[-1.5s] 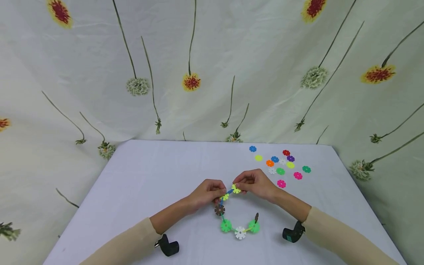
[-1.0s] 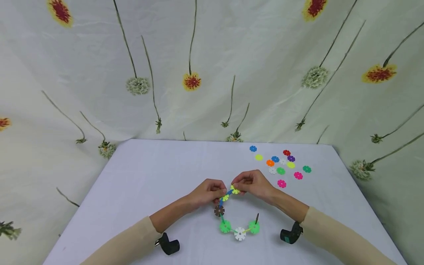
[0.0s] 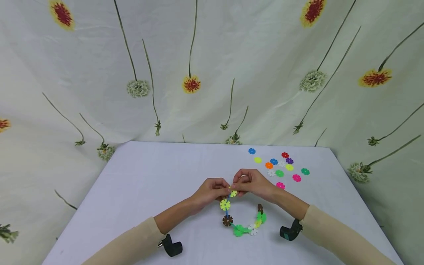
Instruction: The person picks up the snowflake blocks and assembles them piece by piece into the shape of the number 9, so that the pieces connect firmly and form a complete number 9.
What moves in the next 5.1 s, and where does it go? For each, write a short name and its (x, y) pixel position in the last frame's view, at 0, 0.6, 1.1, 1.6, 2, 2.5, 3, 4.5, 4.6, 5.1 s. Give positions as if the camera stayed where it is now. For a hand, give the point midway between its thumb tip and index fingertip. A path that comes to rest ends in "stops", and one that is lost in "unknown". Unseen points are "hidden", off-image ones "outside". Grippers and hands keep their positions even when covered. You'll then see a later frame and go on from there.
ring of multicolored snowflake blocks: (240, 216) (232, 213) stops
yellow snowflake block: (258, 160) (258, 160) (258, 159) (258, 159) (259, 159) (259, 162) (256, 166) (235, 186) (234, 187) (230, 189)
left hand: (223, 191) (212, 190) (212, 191) (211, 191) (211, 192) (212, 193) (212, 193) (213, 189) stops
right hand: (225, 185) (241, 169) (250, 159) (249, 159) (251, 157) (252, 159) (249, 163) (228, 184) (228, 184) (223, 187)

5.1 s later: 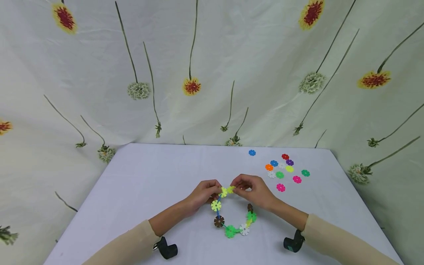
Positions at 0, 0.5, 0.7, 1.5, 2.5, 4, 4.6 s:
blue snowflake block: (252, 152) (252, 152) (252, 152) (252, 152) (252, 153) (251, 160) (247, 175)
right hand: (224, 188) (223, 189) (223, 190) (227, 184) (243, 153) (243, 159) (239, 172)

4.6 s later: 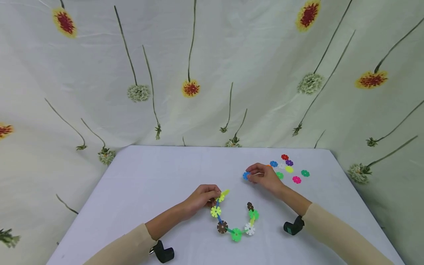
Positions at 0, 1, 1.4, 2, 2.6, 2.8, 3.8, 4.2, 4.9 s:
yellow snowflake block: (226, 192) (225, 192) (225, 193) (226, 194) (225, 195) (224, 196) (217, 195) stops
blue snowflake block: (246, 175) (234, 188) (232, 190) (233, 191) (232, 192) (230, 192) (223, 190) stops
right hand: (239, 173) (227, 185) (225, 187) (225, 189) (224, 188) (224, 189) (252, 187) (269, 187) (271, 188)

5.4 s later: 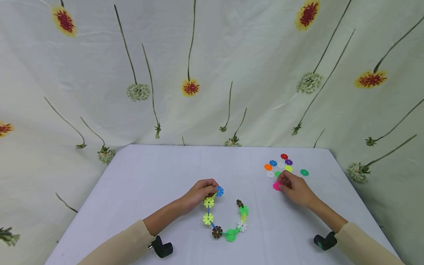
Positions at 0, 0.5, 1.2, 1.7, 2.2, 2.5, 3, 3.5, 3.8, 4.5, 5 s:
ring of multicolored snowflake blocks: (225, 217) (227, 218) (227, 219) (229, 219) (231, 218) (233, 218) (234, 219) (232, 218) stops
yellow snowflake block: (215, 196) (215, 197) (215, 198) (216, 199) (218, 199) (220, 200) (221, 203) (218, 203) (216, 201) stops
pink snowflake block: (277, 185) (269, 186) (246, 190) (234, 190) (229, 192) (228, 192) stops
right hand: (269, 184) (262, 183) (239, 190) (228, 189) (222, 191) (222, 191) (221, 194) (234, 186) (250, 179) (262, 174) (262, 174)

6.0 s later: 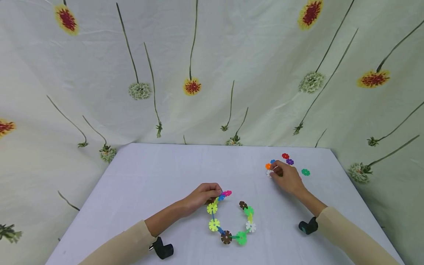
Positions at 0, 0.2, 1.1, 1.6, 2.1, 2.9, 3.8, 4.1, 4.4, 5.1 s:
white snowflake block: (269, 173) (266, 177) (242, 193) (236, 194) (234, 194) (235, 191) (233, 191) (232, 192) (232, 194) (234, 196)
right hand: (261, 172) (258, 174) (234, 189) (229, 190) (227, 190) (229, 190) (235, 203) stops

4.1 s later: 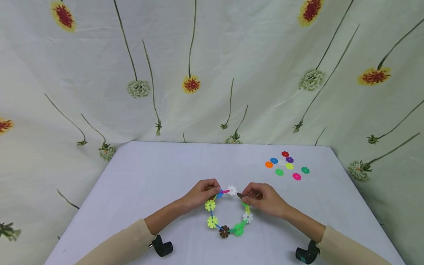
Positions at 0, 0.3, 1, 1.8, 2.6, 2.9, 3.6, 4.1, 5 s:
ring of multicolored snowflake blocks: (229, 213) (228, 213) (232, 218) (233, 217) (233, 214) (237, 212) (232, 216) (233, 213) (228, 214)
yellow snowflake block: (215, 198) (214, 199) (218, 207) (219, 204) (219, 201) (222, 202) (220, 201) (221, 197) (219, 195)
pink snowflake block: (225, 191) (225, 193) (227, 197) (229, 196) (229, 194) (231, 193) stops
white snowflake block: (232, 191) (232, 192) (234, 195) (235, 193) (235, 192) (235, 191) (238, 195) stops
orange snowflake block: (269, 164) (269, 164) (269, 164) (269, 164) (269, 164) (269, 164) (269, 165) (269, 165) (259, 173)
left hand: (211, 191) (212, 192) (217, 195) (220, 191) (216, 193) (217, 195) (217, 192) stops
right hand: (234, 198) (233, 199) (233, 201) (234, 199) (239, 192) (245, 186) (260, 167) (261, 164) (252, 171)

